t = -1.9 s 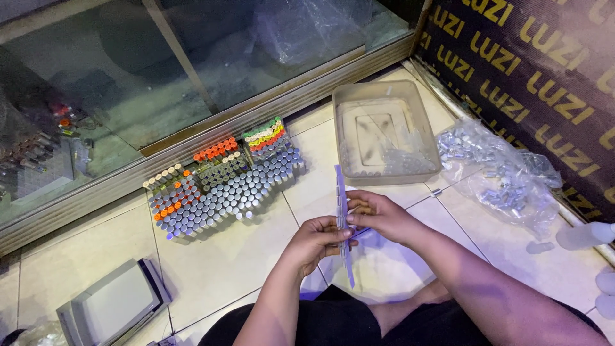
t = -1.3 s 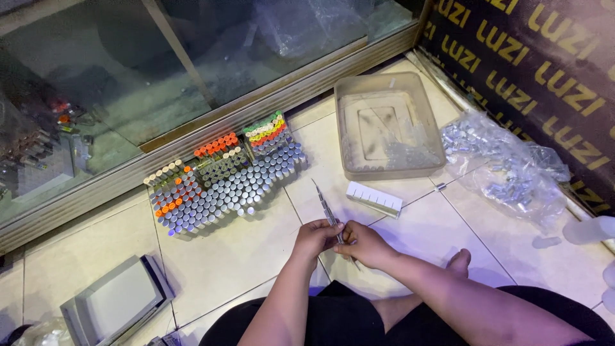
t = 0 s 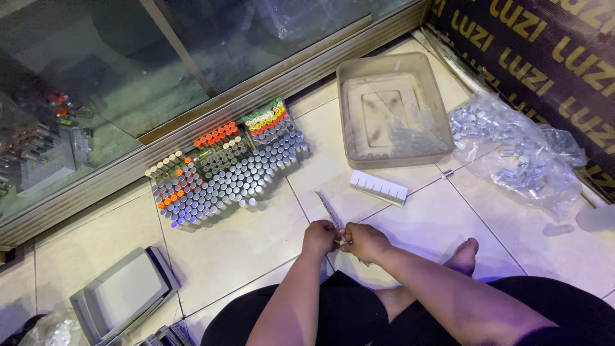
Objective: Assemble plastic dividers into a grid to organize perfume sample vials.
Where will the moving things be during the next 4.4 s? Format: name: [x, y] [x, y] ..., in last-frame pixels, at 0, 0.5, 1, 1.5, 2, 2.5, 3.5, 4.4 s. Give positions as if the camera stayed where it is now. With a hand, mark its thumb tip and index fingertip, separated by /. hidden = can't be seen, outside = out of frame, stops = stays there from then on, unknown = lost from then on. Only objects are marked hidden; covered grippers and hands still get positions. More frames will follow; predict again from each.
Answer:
slotted divider grid: [337, 226] [342, 225] [340, 222] [344, 218] [343, 215] [339, 213] stops
left hand: [342, 231]/[338, 232] [343, 225]/[336, 232] [340, 229]/[333, 226] [340, 231]/[331, 224] [330, 229]/[324, 220] [328, 234]/[316, 223] [334, 234]/[333, 221] [335, 237]/[330, 231]
right hand: [342, 252]/[349, 244] [346, 248]/[355, 239] [361, 265]/[366, 262] [366, 253]/[370, 246] [370, 241]/[372, 235] [360, 231]/[366, 219] [351, 232]/[348, 230] [349, 235]/[353, 236]

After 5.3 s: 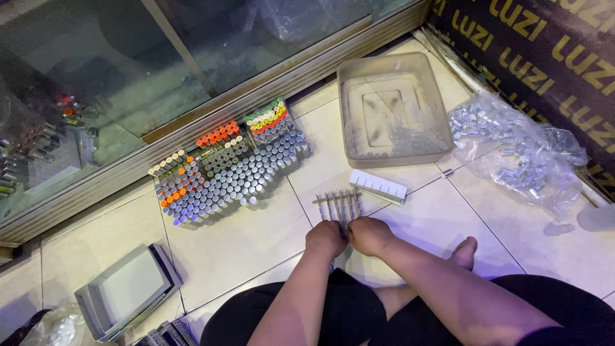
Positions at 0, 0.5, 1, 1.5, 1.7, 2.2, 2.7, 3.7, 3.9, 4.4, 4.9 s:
white slotted divider strip: [378, 185] [378, 185] [378, 185] [378, 185] [378, 185] [375, 184] [372, 171] [340, 202] stops
left hand: [346, 238]/[338, 235] [343, 243]/[338, 233] [341, 246]/[337, 234] [345, 247]/[337, 233] [342, 244]/[335, 230] [336, 242]/[327, 228] [332, 231]/[325, 221] [321, 209]/[327, 204] [321, 207]/[326, 200] [310, 209]/[314, 206] [312, 211]/[313, 208]
right hand: [351, 234]/[355, 238] [352, 232]/[352, 236] [351, 234]/[353, 237] [353, 224]/[355, 223] [383, 186]/[382, 183] [390, 192]/[392, 180] [388, 182]/[391, 172] [361, 200]/[359, 198] stops

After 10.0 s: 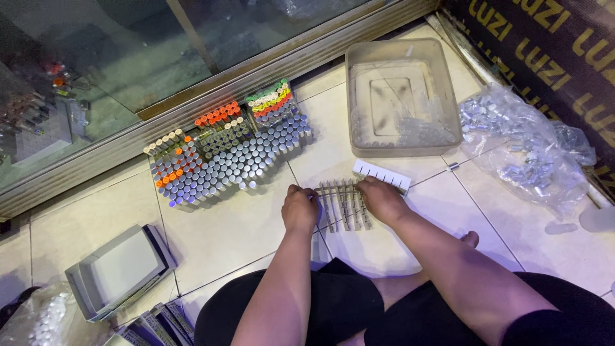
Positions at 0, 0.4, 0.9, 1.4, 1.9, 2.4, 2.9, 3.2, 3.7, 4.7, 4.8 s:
left hand: [313, 200]/[316, 198] [314, 199]/[317, 194] [329, 206]/[330, 205] [326, 212]/[327, 212] [335, 212]/[326, 213] [335, 215]/[326, 212] [333, 214]/[326, 213] [328, 213]/[324, 213] [329, 215]/[327, 213] [333, 212]/[324, 205] [336, 211]/[329, 206]

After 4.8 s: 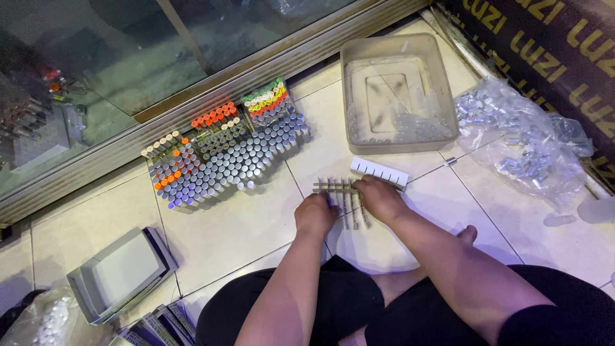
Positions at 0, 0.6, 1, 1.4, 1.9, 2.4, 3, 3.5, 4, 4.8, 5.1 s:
white slotted divider strip: [380, 170] [380, 170] [380, 170] [380, 170] [380, 170] [380, 170] [380, 170] [375, 173] [376, 168] [342, 182] [356, 176]
white slotted divider strip: hidden hidden hidden hidden hidden hidden hidden hidden [377, 169] [337, 179] [320, 192]
left hand: [334, 209]/[327, 204] [336, 213]/[331, 215] [338, 213]/[334, 215] [336, 211]/[332, 211] [333, 210]/[332, 211] [314, 205]/[316, 206] [323, 209]/[319, 206] [320, 206]/[317, 202] [325, 204]/[317, 200] [350, 187]/[348, 189] [331, 191]/[324, 190]
right hand: [362, 192]/[356, 189] [362, 191]/[357, 190] [362, 192]/[357, 189] [363, 194]/[357, 190] [364, 194]/[356, 191] [365, 193]/[357, 192] [372, 180]/[368, 172] [387, 183]/[389, 168] [389, 176]/[392, 162] [352, 197]/[361, 180] [364, 180]/[367, 175]

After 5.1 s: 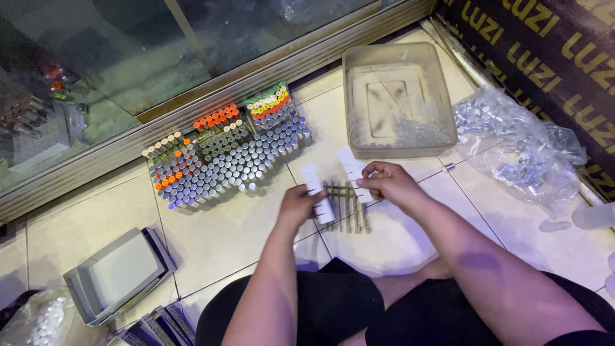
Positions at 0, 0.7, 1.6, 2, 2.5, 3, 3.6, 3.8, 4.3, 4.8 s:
white slotted divider strip: [355, 175] [370, 187] [349, 184] [347, 186] [349, 188] [352, 189] stops
white slotted divider strip: [318, 194] [277, 222] stops
left hand: [328, 193]/[322, 192] [289, 199]/[267, 195] [325, 209]/[321, 205] [330, 211]/[322, 210] [330, 211]/[321, 210] [330, 212]/[322, 211] [330, 212]/[321, 210] [326, 212]/[322, 207] [324, 214]/[330, 214] [327, 214]/[330, 213]
right hand: [361, 183]/[364, 178] [366, 192]/[364, 183] [364, 193]/[364, 191] [362, 194]/[361, 193] [362, 195]/[360, 193] [360, 195]/[357, 193] [360, 198]/[358, 196] stops

